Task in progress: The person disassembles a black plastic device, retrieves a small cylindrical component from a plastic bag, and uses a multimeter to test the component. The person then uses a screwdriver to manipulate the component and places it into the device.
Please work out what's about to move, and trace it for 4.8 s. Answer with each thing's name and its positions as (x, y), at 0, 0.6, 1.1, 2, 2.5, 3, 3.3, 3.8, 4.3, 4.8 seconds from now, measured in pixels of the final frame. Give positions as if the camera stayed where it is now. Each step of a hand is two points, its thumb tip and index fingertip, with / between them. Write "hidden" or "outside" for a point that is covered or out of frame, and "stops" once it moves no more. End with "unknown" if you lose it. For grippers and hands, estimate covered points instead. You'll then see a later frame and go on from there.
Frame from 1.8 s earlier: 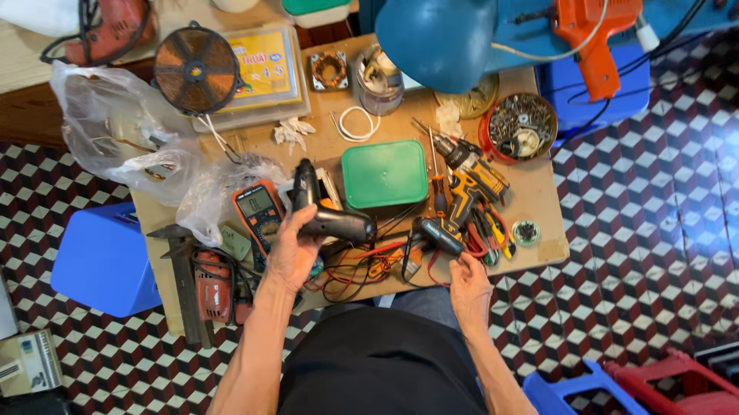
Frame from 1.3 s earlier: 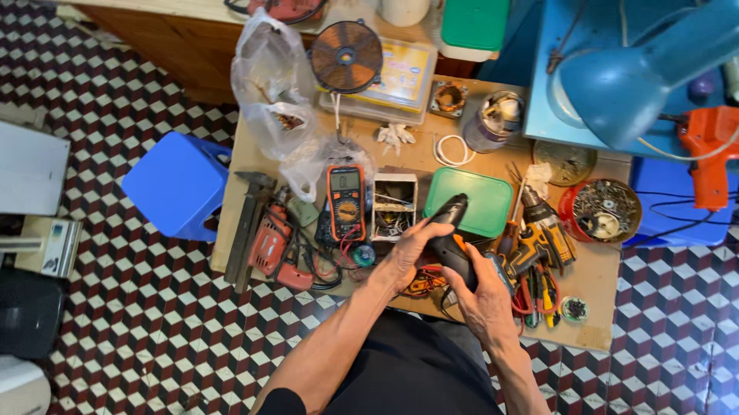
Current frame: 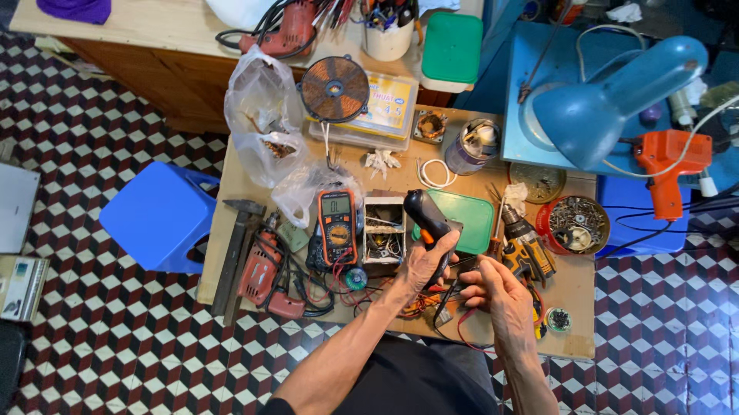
black cordless screwdriver body with motor: (430, 225) (451, 218) (466, 228) (467, 237) (446, 243) (454, 250) (475, 251) (470, 255) (464, 247) (450, 245)
red-handled needle-nose pliers: hidden outside outside outside outside outside (608, 242) (525, 258) (542, 231) (502, 230)
left hand: (451, 237)/(452, 244) (455, 209)/(470, 226) (462, 216)/(485, 234) (465, 226)/(475, 231) (444, 235)/(450, 241) (444, 230)/(458, 236) (459, 224)/(480, 232) (448, 224)/(476, 240) (436, 217)/(468, 232) (426, 218)/(456, 233)
right hand: (489, 263)/(477, 254) (524, 246)/(512, 238) (669, 204)/(666, 202) outside outside outside (624, 260)/(612, 249) (534, 267)/(534, 256) (534, 248)/(532, 236) (512, 247)/(510, 240)

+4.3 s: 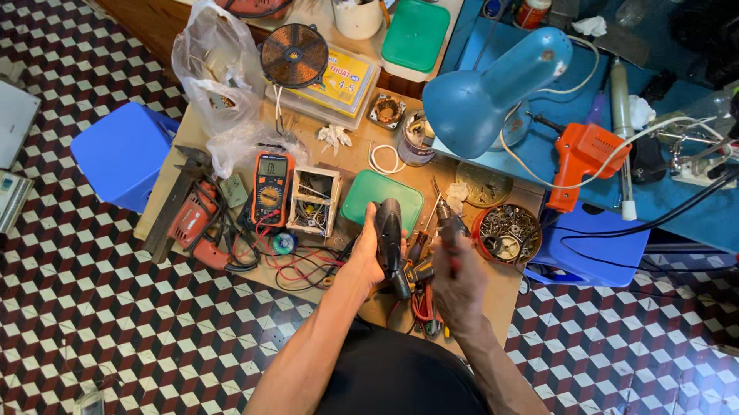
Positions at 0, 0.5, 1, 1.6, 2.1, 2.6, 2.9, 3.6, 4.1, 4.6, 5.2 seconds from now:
black cordless screwdriver body with motor: (389, 240) (379, 236) (381, 234) (384, 213) (394, 232) (393, 226) (390, 228) (392, 224) (385, 218) (373, 219) (376, 222)
black plastic casing half: hidden hidden hidden hidden hidden hidden hidden hidden (405, 221) (412, 228) (440, 247)
red-handled needle-nose pliers: (449, 234) (422, 229) (406, 232) (431, 245) hidden hidden hidden hidden hidden hidden hidden
left hand: (368, 204)/(397, 226) (362, 205)/(390, 226) (367, 204)/(391, 226) (398, 226)/(392, 208) (385, 261)/(387, 209) (388, 234)/(385, 225) (388, 239)/(386, 229) (390, 243)/(390, 228) (389, 232)/(396, 224) (366, 231)/(381, 229) (362, 240)/(361, 235)
right hand: (430, 247)/(432, 236) (422, 245)/(423, 239) (412, 247)/(413, 244) (427, 241)/(430, 241) (410, 218)/(404, 207) (405, 217)/(402, 202) (400, 226)/(399, 205) (402, 223)/(405, 202) (407, 219)/(411, 197) (424, 228)/(428, 208) (457, 254)/(464, 232)

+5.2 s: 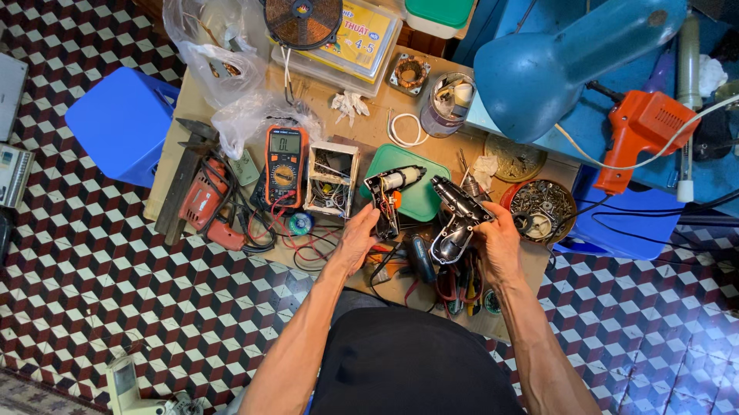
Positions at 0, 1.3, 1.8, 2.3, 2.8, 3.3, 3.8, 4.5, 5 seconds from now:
black cordless screwdriver body with motor: (388, 194) (400, 189) (413, 165) stops
black plastic casing half: (457, 219) (475, 243) (465, 237) (470, 203) stops
left hand: (374, 213)/(371, 206) (402, 212)/(392, 208) (402, 217)/(400, 213) (391, 228)/(392, 239) (438, 206)/(456, 211) (501, 226)/(520, 227) (580, 292)/(574, 295) (613, 262)/(615, 257) (663, 234)/(658, 227)
right hand: (477, 227)/(483, 202) (491, 258)/(499, 234) (481, 251)/(491, 229) (486, 254)/(495, 238) (483, 258)/(479, 230) (558, 289)/(556, 272) (703, 345)/(655, 320) outside/(703, 279) outside

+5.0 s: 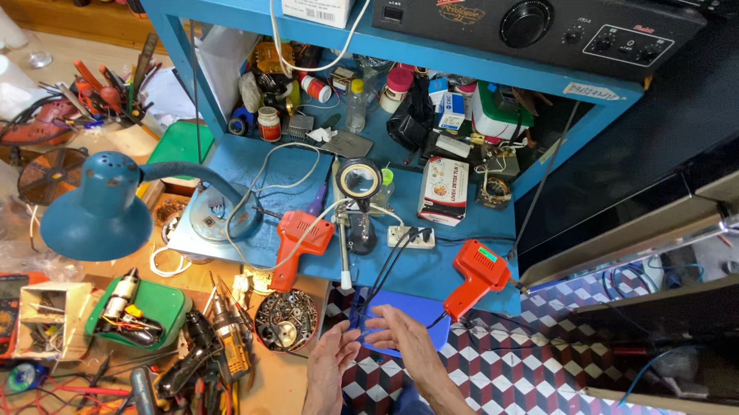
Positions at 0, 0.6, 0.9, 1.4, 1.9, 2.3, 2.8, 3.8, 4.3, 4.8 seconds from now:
white and red cardboard box: (443, 190) (443, 190) (443, 190) (443, 190) (443, 190) (458, 183) (451, 158) (451, 158) (455, 154) (458, 159)
left hand: (333, 331)/(346, 325) (376, 319)/(385, 310) (392, 310)/(398, 301) (396, 292)/(403, 283) (402, 269)/(411, 265) (422, 251)/(430, 247) (432, 249)/(436, 244) (427, 215)/(424, 205) (463, 175)/(453, 154) (462, 176)/(448, 156)
right hand: (392, 308)/(375, 312) (451, 288)/(426, 297) (469, 279)/(440, 291) (460, 263)/(435, 270) (474, 204)/(480, 194) (469, 195)/(474, 183) (473, 197)/(488, 173) (462, 196)/(460, 182) (458, 135)/(461, 121) (471, 166)/(473, 154)

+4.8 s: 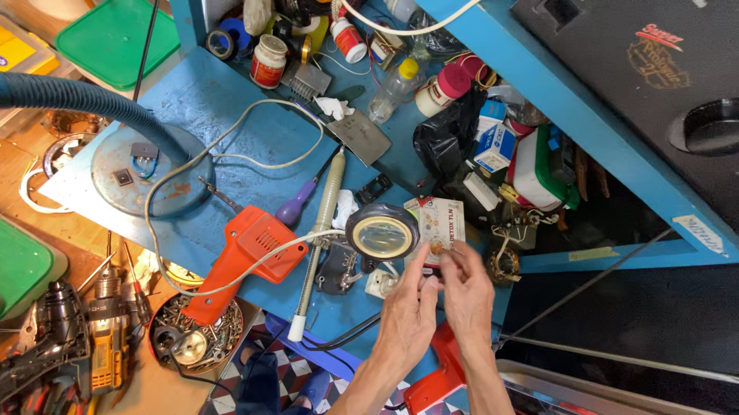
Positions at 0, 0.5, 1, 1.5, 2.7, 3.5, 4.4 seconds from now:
white and red cardboard box: (439, 228) (415, 231) stops
small clear plastic bag of components: hidden hidden hidden (492, 94) (467, 281) outside outside
left hand: (432, 279)/(424, 241) (431, 297)/(434, 270) (467, 272)/(461, 239) (463, 292)/(449, 254) (473, 317)/(448, 272) outside outside
right hand: (449, 257)/(458, 239) (443, 271)/(440, 260) (500, 143)/(524, 129) (509, 88)/(529, 83) (495, 305)/(498, 289) outside outside

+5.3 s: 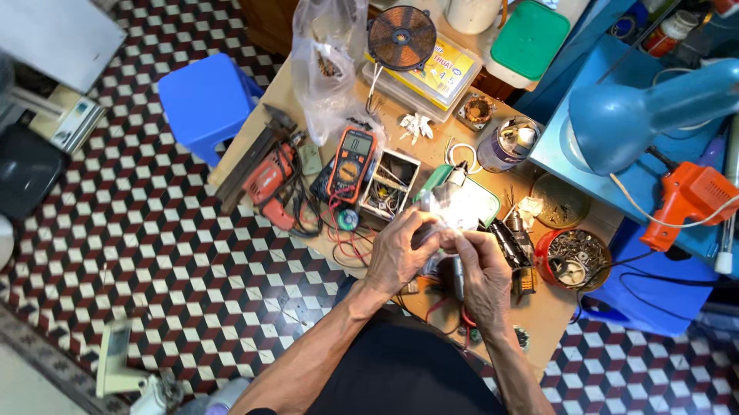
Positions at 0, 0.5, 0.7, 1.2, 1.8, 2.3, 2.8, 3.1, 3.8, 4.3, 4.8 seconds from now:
small clear plastic bag of components: (448, 221) (442, 176) (453, 191) (451, 218) (448, 222) (441, 205) (386, 210) (406, 145) (427, 121) (424, 123) (427, 132)
left hand: (439, 237)/(431, 217) (424, 177)/(428, 164) (429, 195)/(442, 180) (432, 227)/(434, 217) (432, 225)/(434, 218) (423, 204)/(424, 200) (382, 193)/(385, 190) (372, 129)/(380, 128) (396, 123)/(395, 120) (409, 124)/(390, 115) (407, 95)/(405, 93)
right hand: (459, 242)/(453, 238) (443, 190)/(440, 193) (443, 196)/(438, 194) (433, 238)/(439, 238) (445, 236)/(449, 234) (452, 236)/(468, 219) (408, 209)/(411, 206) (448, 162)/(434, 168) (467, 126)/(465, 119) (427, 135)/(430, 142) (441, 158)/(464, 153)

